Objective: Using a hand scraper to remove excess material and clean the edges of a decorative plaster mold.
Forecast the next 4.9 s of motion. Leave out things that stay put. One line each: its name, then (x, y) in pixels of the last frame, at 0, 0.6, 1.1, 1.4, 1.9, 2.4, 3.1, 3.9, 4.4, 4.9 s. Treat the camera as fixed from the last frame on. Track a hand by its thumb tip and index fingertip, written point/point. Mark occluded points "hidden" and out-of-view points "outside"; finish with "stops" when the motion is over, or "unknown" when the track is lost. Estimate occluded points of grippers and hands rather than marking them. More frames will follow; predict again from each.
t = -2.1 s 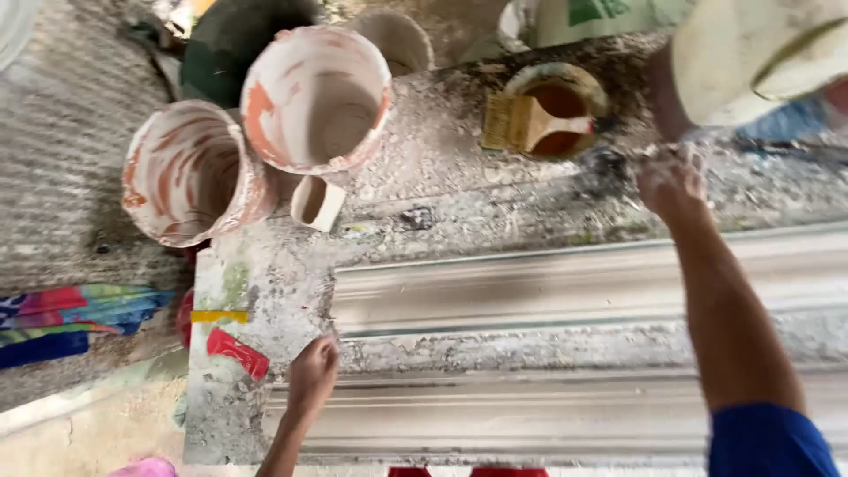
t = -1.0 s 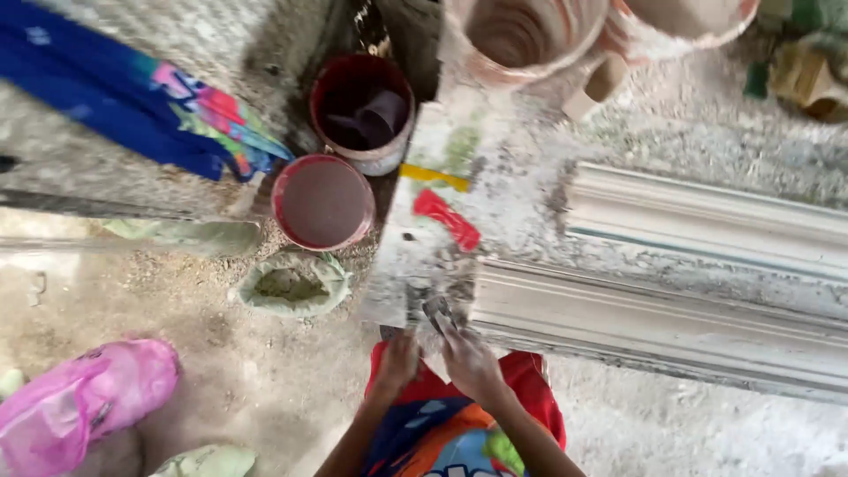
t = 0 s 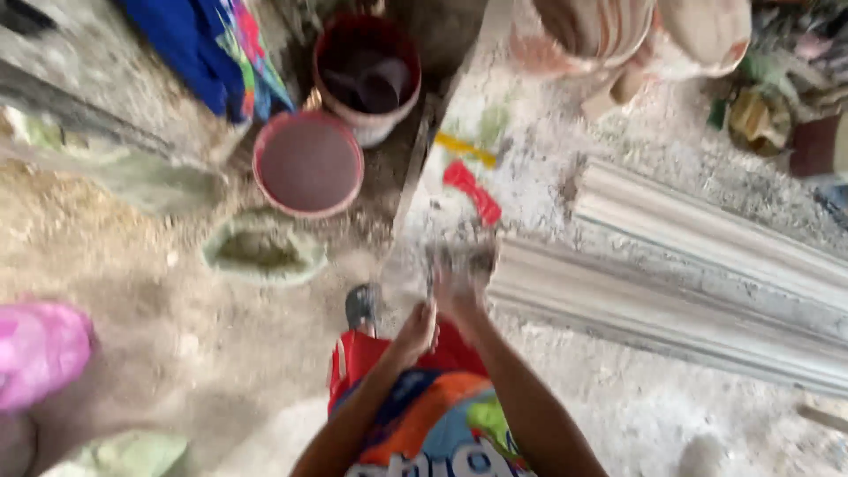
red-handled metal scraper: (443, 276) (438, 282) (445, 283) (440, 279) (425, 285) (428, 297) (452, 290) (440, 298) (429, 292) (505, 267)
scraper with white and yellow handle: (432, 305) (427, 306) (393, 262) (393, 261) (389, 276) (399, 307) (412, 311) (395, 299) (396, 295) (432, 276)
left hand: (429, 301)/(438, 315) (423, 303)/(428, 312) (392, 259)/(377, 253) (389, 258)/(379, 258) (392, 283)/(379, 266) (407, 317)/(390, 305) (406, 331)/(391, 315) (376, 306)/(385, 317) (379, 303)/(385, 318) (408, 295)/(409, 311)
right hand: (430, 274)/(439, 266) (433, 281)/(443, 278) (452, 301)/(439, 284) (451, 300)/(445, 295) (433, 294)/(431, 283) (444, 321)/(436, 304) (436, 300)/(441, 294) (432, 302)/(437, 298) (416, 268)/(418, 256) (499, 271)/(495, 283)

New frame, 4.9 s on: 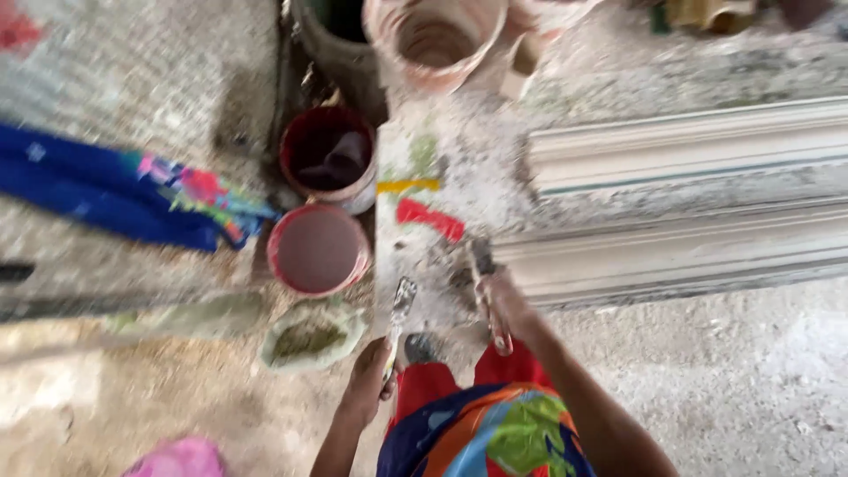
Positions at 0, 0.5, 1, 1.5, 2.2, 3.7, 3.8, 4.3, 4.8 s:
red-handled metal scraper: (486, 276) (604, 86) (599, 64) (620, 165) (606, 259) (681, 180) (679, 176) (669, 179) (597, 189)
scraper with white and yellow handle: (398, 318) (495, 234) (503, 214) (538, 147) (571, 71) stops
left hand: (389, 342)/(396, 356) (495, 268)/(475, 251) (504, 248)/(503, 242) (535, 169)/(526, 172) (501, 240)/(494, 227) (540, 211)/(538, 184) (542, 210)/(539, 182) (546, 209)/(541, 188) (549, 213)/(538, 196)
right hand: (482, 282)/(482, 294) (603, 113)/(614, 87) (604, 81)/(602, 79) (623, 201)/(619, 183) (602, 267)/(592, 244) (677, 184)/(685, 178) (682, 183)/(681, 166) (659, 182)/(672, 184) (596, 193)/(592, 180)

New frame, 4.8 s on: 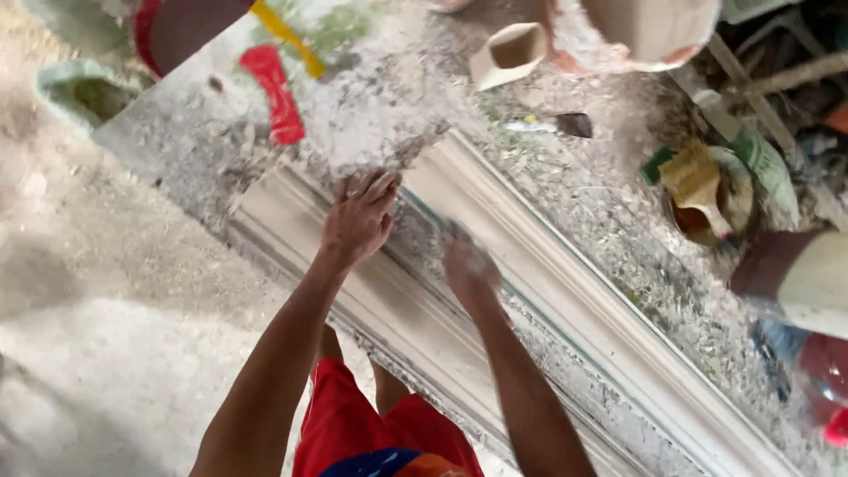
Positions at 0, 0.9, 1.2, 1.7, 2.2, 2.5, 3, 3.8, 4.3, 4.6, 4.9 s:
red-handled metal scraper: (458, 242) (505, 309) (506, 284) (506, 284) (504, 284) (433, 229) (441, 249) (501, 282) (523, 319) (427, 240) (488, 329)
left hand: (387, 213)/(397, 189) (395, 205)/(397, 176) (388, 202)/(394, 178) (390, 204)/(397, 185) (394, 201)/(399, 170) (393, 205)/(401, 185) (375, 191)/(383, 165) (391, 196)/(403, 176) (485, 179)/(485, 143) (471, 186)/(478, 143) (472, 187)/(483, 141)
right hand: (453, 245)/(463, 231) (497, 310)/(495, 293) (501, 301)/(502, 298) (490, 282)/(494, 282) (494, 301)/(494, 275) (438, 252)/(425, 231) (447, 276)/(439, 260) (491, 287)/(498, 270) (515, 316)/(519, 324) (417, 232)/(421, 239) (481, 332)/(493, 311)

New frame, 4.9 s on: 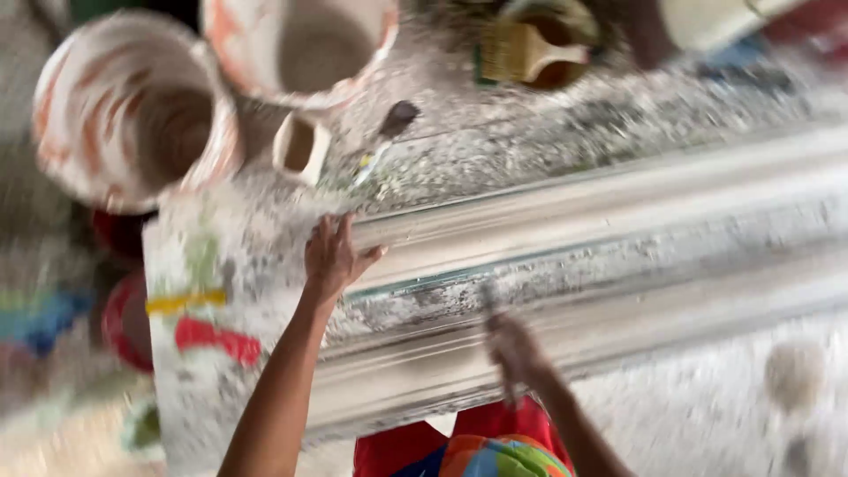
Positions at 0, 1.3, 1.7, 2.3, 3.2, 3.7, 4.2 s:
red-handled metal scraper: (496, 325) (614, 252) (718, 238) (842, 208) outside outside outside
left hand: (379, 251)/(350, 218) (406, 244)/(399, 209) (594, 211)/(598, 174) (621, 213)/(612, 176) outside outside outside
right hand: (492, 333)/(486, 308) (598, 275)/(610, 253) (729, 229)/(716, 238) outside/(831, 211) outside outside outside

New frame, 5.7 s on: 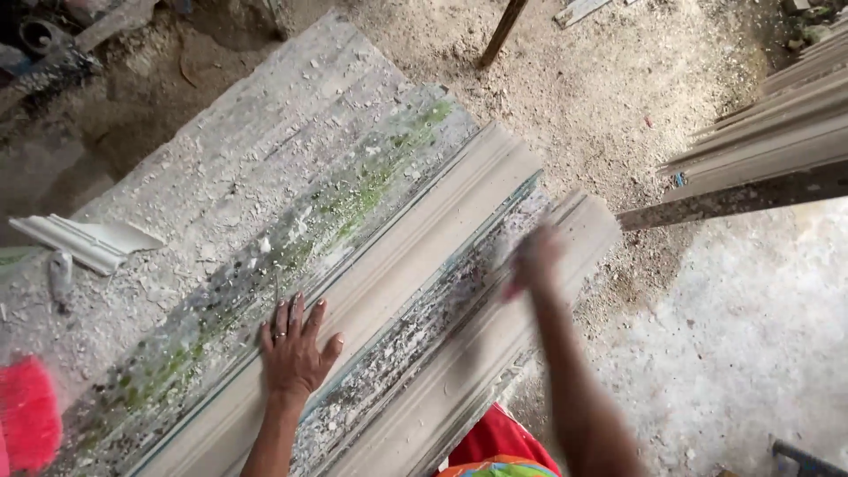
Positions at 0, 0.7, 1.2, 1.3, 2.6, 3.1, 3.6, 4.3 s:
red-handled metal scraper: (527, 261) (460, 285) (523, 258) (484, 293) (516, 247) (616, 164) (571, 180) (559, 155)
left hand: (340, 336)/(322, 296) (336, 336)/(318, 301) (342, 331)/(323, 296) (342, 331)/(324, 296) (341, 337)/(324, 300) (341, 338)/(323, 301) (508, 153)/(485, 122) (510, 141)/(485, 121)
right hand: (508, 283)/(548, 226) (473, 260)/(467, 269) (531, 246)/(512, 235) (518, 266)/(502, 257) (510, 251)/(509, 240) (597, 139)/(594, 155) (563, 175)/(552, 188) (563, 148)/(554, 176)

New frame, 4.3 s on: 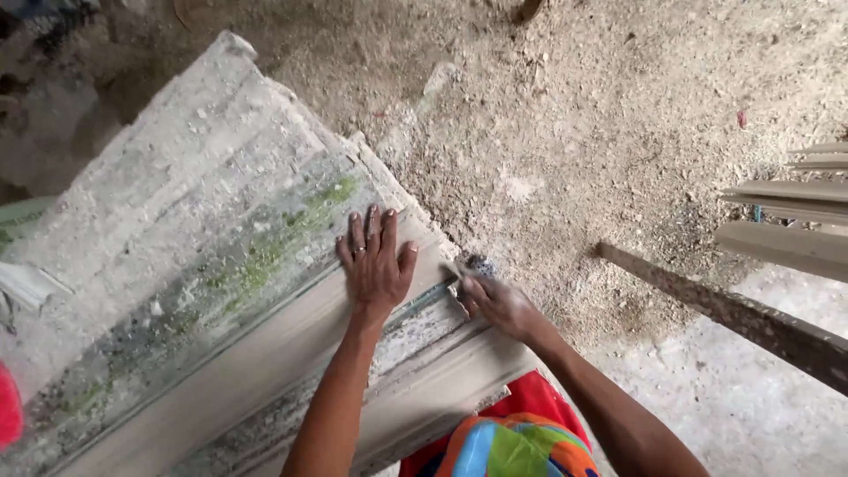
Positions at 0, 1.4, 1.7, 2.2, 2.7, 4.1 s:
red-handled metal scraper: (464, 278) (576, 335) (571, 390) (546, 375) (544, 369) (466, 262)
left hand: (413, 245)/(390, 213) (417, 257)/(394, 223) (511, 346)/(495, 309) (508, 342)/(494, 305) (506, 339)/(493, 303) (289, 305)/(251, 300)
right hand: (460, 280)/(459, 294) (564, 335)/(556, 346) (572, 400)/(558, 381) (553, 377)/(544, 379) (554, 376)/(535, 376) (463, 269)/(460, 255)

